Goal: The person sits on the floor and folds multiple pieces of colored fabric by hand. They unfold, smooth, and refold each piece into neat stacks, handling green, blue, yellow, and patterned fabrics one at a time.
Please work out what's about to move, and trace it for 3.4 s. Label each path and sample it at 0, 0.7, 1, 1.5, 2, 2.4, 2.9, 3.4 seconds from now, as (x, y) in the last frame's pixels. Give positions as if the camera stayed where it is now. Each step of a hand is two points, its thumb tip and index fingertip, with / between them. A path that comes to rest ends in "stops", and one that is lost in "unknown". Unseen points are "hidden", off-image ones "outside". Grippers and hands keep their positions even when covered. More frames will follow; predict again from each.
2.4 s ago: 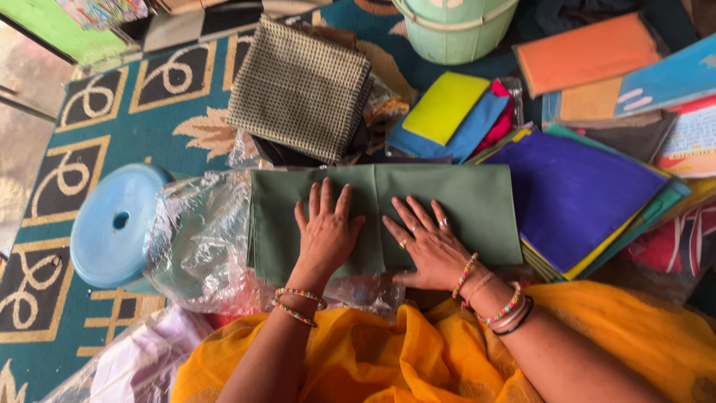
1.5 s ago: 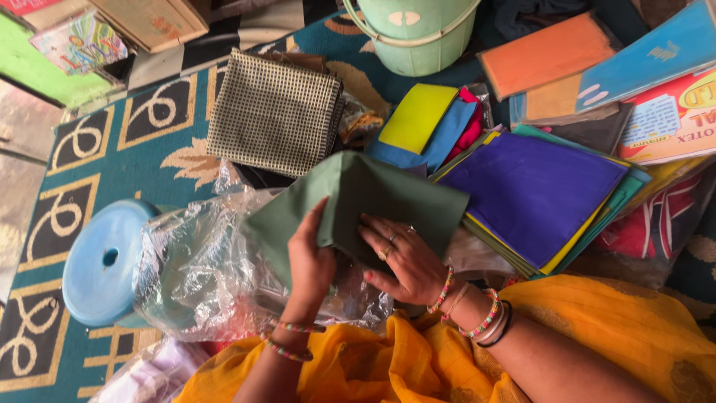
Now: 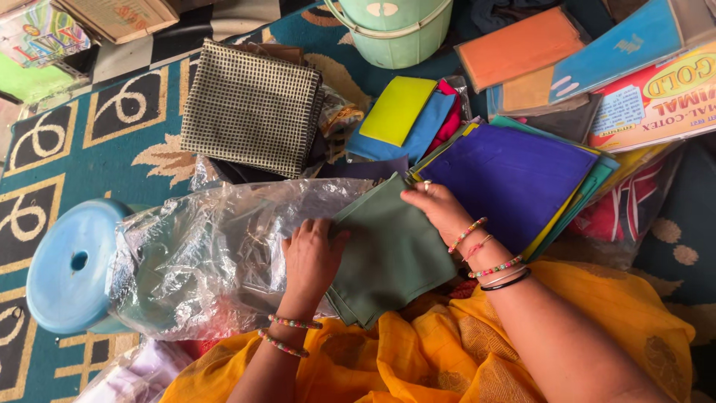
sage green cloth: (386, 252) (381, 253) (388, 253) (381, 251) (360, 212) (315, 168) (240, 98) (240, 98)
clear plastic bag: (224, 257) (224, 257) (224, 257) (224, 257) (224, 257) (224, 257) (224, 257) (246, 246)
left hand: (341, 232)/(328, 220) (340, 235)/(327, 210) (369, 240)/(350, 205) (351, 224)/(350, 224) (320, 201)/(325, 198) (278, 175)/(280, 171) (287, 174)/(271, 154) (408, 253)/(402, 212)
right hand: (405, 195)/(405, 200) (400, 209)/(393, 196) (407, 207)/(398, 190) (406, 199)/(398, 186) (405, 190)/(400, 179) (407, 180)/(399, 169) (410, 186)/(413, 173) (416, 211)/(413, 169)

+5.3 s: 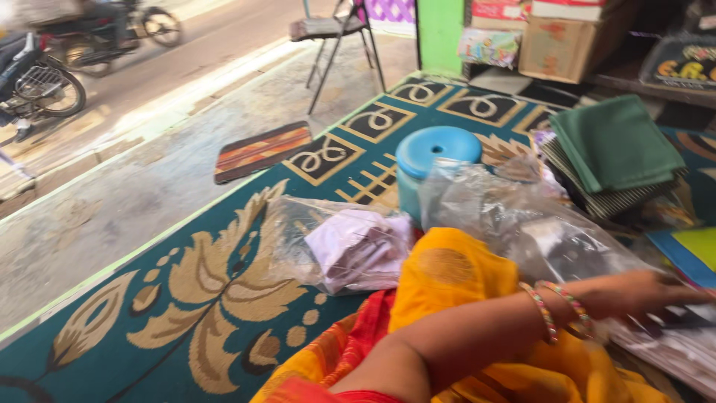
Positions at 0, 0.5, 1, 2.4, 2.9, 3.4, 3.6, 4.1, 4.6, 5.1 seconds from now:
clear plastic bag: (526, 224) (551, 224) (594, 223) (673, 201) stops

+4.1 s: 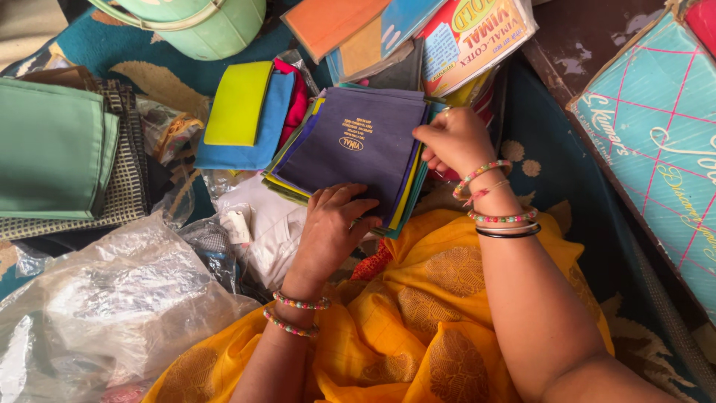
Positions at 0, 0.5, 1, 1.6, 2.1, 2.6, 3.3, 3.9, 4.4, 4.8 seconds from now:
navy cloth with gold print: (352, 151) (348, 153) (347, 154) (325, 164) (335, 159) (188, 215) (199, 228) stops
royal blue cloth: (397, 201) (397, 201) (397, 201) (279, 193) (283, 187) hidden hidden hidden hidden hidden
yellow cloth: (404, 201) (404, 201) (404, 201) (404, 201) (404, 201) (404, 201) (338, 163) (314, 156) (305, 153) (326, 151)
plain olive green cloth: hidden hidden hidden hidden hidden hidden hidden (385, 168) (385, 161) (396, 146)
left hand: (377, 221)/(373, 203) (378, 222)/(372, 205) (375, 222)/(375, 205) (349, 191)/(352, 174) (320, 205)/(323, 161) (208, 230)/(207, 219) (394, 204)/(367, 175) (350, 175)/(341, 155) (343, 169)/(344, 157) (374, 179)/(357, 154)
right hand: (415, 131)/(422, 143) (419, 128)/(426, 141) (406, 137)/(415, 148) (405, 113)/(379, 136) (392, 149)/(371, 146) (402, 136)/(414, 102) (404, 125)/(412, 94) (406, 120)/(403, 107) (388, 133)/(393, 131) (389, 145)/(381, 134)

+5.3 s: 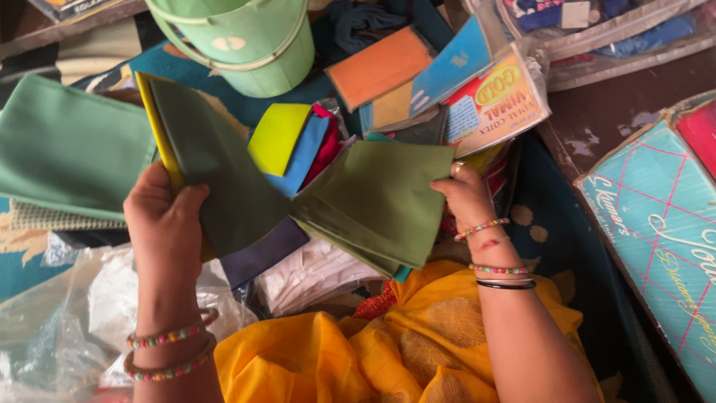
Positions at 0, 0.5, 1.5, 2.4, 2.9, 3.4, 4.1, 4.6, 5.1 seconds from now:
yellow cloth: (190, 162) (200, 193) (259, 165) (269, 91) (354, 196) (363, 197) (351, 195) (383, 185) (371, 200)
plain olive green cloth: (386, 196) (388, 192) (419, 152) (445, 117) (441, 115) (439, 114) (434, 119) stops
left hand: (207, 188)/(205, 168) (216, 210)/(216, 189) (286, 189)/(274, 166) (262, 139)/(271, 118) (391, 228)/(397, 203) (401, 228)/(402, 209) (383, 216)/(382, 206) (399, 225)/(398, 210) (410, 238)/(410, 212)
right hand: (433, 181)/(425, 170) (436, 175)/(430, 163) (451, 157)/(463, 131) (436, 196)/(419, 187) (450, 180)/(435, 166) (453, 178)/(436, 163) (448, 169)/(437, 151) (414, 180)/(397, 176) (424, 184)/(398, 179)

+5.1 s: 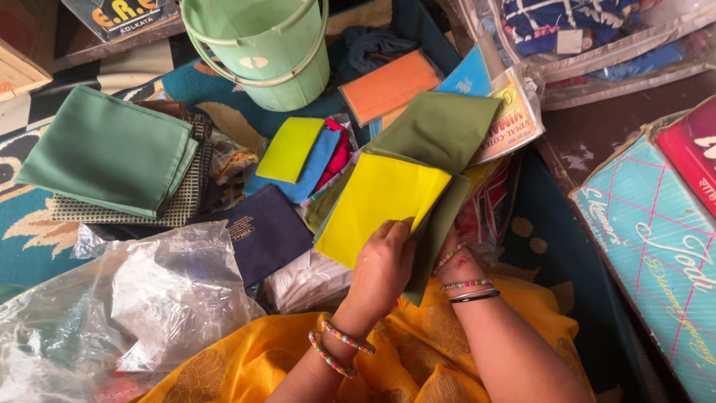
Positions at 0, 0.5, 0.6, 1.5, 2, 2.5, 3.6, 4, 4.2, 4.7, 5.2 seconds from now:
yellow cloth: (378, 207) (390, 211) (393, 211) (395, 235) (270, 246) (267, 248) (243, 255) stops
olive green cloth with gold print: (324, 207) (324, 207) (324, 207) (324, 207) (324, 207) (363, 222) (318, 353) (331, 382) (219, 293) (86, 352) (86, 352)
teal cloth: (422, 251) (422, 251) (422, 251) (422, 251) (422, 251) (422, 251) (422, 251) (422, 251) (422, 251) (389, 215) (376, 198)
left hand: (414, 244)/(415, 219) (423, 250)/(428, 209) (427, 245)/(432, 207) (336, 227)/(337, 215) (229, 249)/(212, 234) (325, 257)/(323, 244) (298, 304)/(274, 240) (309, 374)/(292, 292) (184, 296)/(172, 286) (243, 278)/(223, 261) (344, 279)/(349, 266)
right hand: (431, 196)/(405, 190) (435, 196)/(406, 188) (432, 198)/(405, 188) (443, 186)/(405, 186) (349, 232)/(329, 226) (372, 266)/(358, 229) (408, 279)/(390, 258) (383, 312)/(366, 289) (401, 282)/(387, 259) (388, 267)/(384, 242) (406, 223)/(404, 215)

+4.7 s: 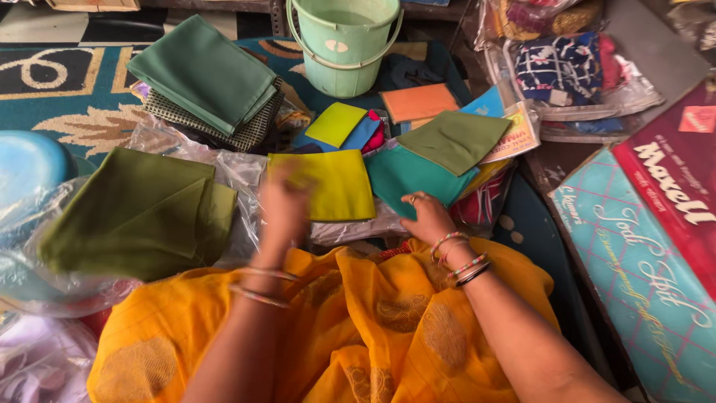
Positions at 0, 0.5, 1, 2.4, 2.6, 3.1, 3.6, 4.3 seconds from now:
teal cloth: (414, 179) (408, 166) (379, 143) (358, 182) (350, 200) (354, 188) (366, 212) (364, 176)
left hand: (305, 184)/(294, 167) (372, 215)/(375, 210) (322, 176)/(362, 188) (318, 208)/(311, 196) (315, 208)/(309, 200) (374, 216)/(375, 208) (368, 191)/(360, 192) (265, 155)/(264, 150)
right hand: (403, 220)/(403, 201) (426, 187)/(424, 182) (446, 132)/(438, 127) (403, 182)/(420, 148) (395, 197)/(400, 173) (403, 179)/(392, 175) (386, 199)/(378, 194) (440, 164)/(440, 154)

